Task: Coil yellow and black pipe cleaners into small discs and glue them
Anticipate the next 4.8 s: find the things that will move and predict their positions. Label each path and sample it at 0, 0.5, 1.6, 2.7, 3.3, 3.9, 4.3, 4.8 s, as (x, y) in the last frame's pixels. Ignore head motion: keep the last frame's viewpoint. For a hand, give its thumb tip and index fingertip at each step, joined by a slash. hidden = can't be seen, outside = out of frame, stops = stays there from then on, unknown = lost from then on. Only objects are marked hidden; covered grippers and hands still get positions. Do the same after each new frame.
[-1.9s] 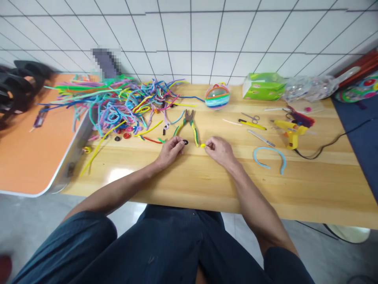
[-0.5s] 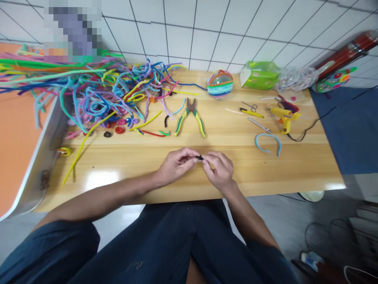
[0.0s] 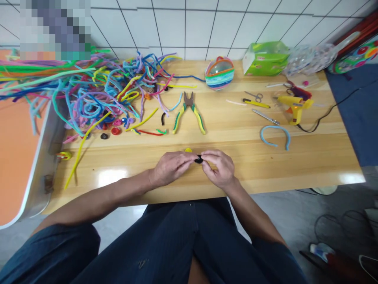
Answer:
black pipe cleaner disc: (198, 159) (200, 156) (197, 143) stops
yellow pipe cleaner disc: (188, 151) hidden (192, 142) (188, 137) (191, 137) stops
yellow hot glue gun: (295, 105) (295, 105) (295, 105) hidden (225, 122) (221, 128) stops
left hand: (191, 162)/(198, 161) (194, 158)/(196, 156) (194, 143)/(192, 143) (190, 155)/(191, 141) (192, 157)/(194, 140) stops
right hand: (203, 161)/(198, 159) (201, 156)/(201, 156) (202, 145)/(202, 145) unknown

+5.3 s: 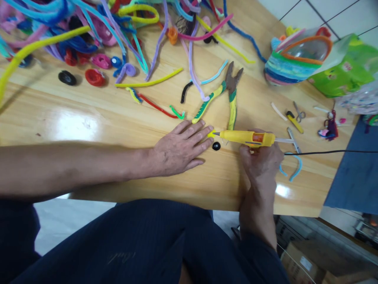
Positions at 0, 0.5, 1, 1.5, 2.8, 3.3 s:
yellow hot glue gun: (251, 139) (251, 139) (251, 139) (252, 139) (254, 140) (260, 140)
right hand: (245, 145)/(243, 137) (245, 145)/(243, 137) (246, 145)/(243, 137) (246, 146)/(243, 137) (247, 145)/(245, 138) (250, 145)/(250, 140)

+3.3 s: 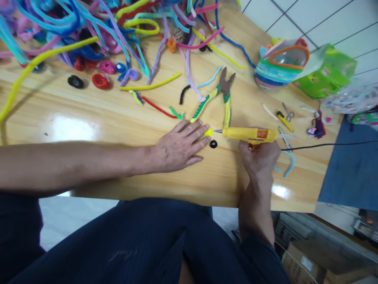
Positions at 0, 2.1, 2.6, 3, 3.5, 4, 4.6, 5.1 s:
yellow hot glue gun: (253, 136) outside (342, 148) (331, 147) (315, 146) stops
right hand: (245, 142)/(245, 138) (311, 145)/(330, 141) (334, 141)/(329, 149) unknown

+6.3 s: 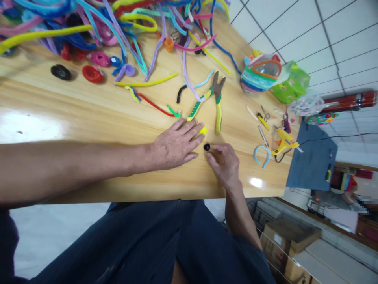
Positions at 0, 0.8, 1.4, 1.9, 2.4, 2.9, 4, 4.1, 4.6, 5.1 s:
black pipe cleaner disc: (207, 147) (213, 144) (206, 130) stops
left hand: (197, 152)/(203, 137) (197, 153)/(203, 137) (196, 153)/(205, 136) (197, 153)/(205, 137) (196, 152)/(203, 136) (196, 152)/(202, 136) (200, 155)/(218, 145) (211, 164)/(234, 144) unknown
right hand: (208, 152)/(210, 148) (213, 146)/(212, 143) (206, 133)/(207, 130) (206, 133)/(205, 130) (205, 132)/(204, 129) (205, 133)/(203, 127) (258, 135)/(252, 141) (268, 148)/(260, 150) (332, 190)/(306, 185) (219, 133)/(217, 131)

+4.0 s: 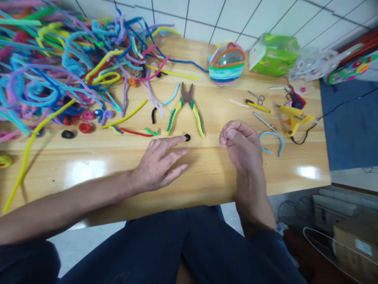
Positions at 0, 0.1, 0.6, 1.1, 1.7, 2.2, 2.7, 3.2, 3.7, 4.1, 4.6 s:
black pipe cleaner disc: (187, 137) (187, 138) (187, 138) (187, 138) (188, 138) (187, 139) (186, 139) (187, 139) (189, 145) (187, 157) (181, 155)
yellow pipe cleaner disc: hidden hidden (185, 139) (185, 139) (186, 139) (185, 139) (185, 140) (186, 140) (187, 142) (189, 155) (182, 153)
left hand: (182, 164)/(190, 151) (191, 170)/(198, 147) unknown
right hand: (227, 130)/(226, 136) (232, 141)/(231, 145) (358, 168)/(324, 168) (199, 137)/(196, 136) (191, 141)/(187, 135) (189, 141)/(185, 137) (189, 140)/(184, 137) (189, 140)/(185, 137) (190, 149)/(187, 143) (189, 162)/(182, 153) (281, 175)/(274, 173)

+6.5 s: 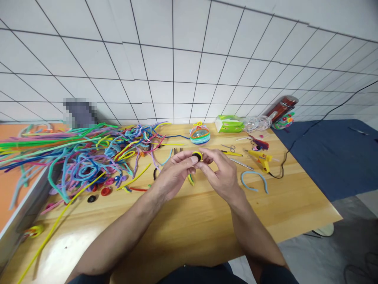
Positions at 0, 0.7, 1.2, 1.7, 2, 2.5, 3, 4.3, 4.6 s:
black pipe cleaner disc: (197, 157) (200, 160) (185, 147) (195, 155) (198, 158) (200, 157) (198, 158) (210, 174) (210, 174)
yellow pipe cleaner disc: (199, 155) (203, 157) (187, 145) (197, 152) (199, 156) hidden hidden hidden hidden
left hand: (199, 158)/(196, 155) (203, 162)/(199, 158) (188, 149)/(182, 146) (199, 157)/(194, 154) (201, 159)/(198, 156) (197, 152)/(199, 156) (201, 157)/(197, 160) (226, 220)/(226, 233) unknown
right hand: (198, 161)/(196, 152) (208, 154)/(209, 162) (276, 137)/(271, 141) (206, 162)/(211, 141) (199, 163)/(196, 144) (201, 160)/(197, 144) (198, 162)/(194, 146) unknown

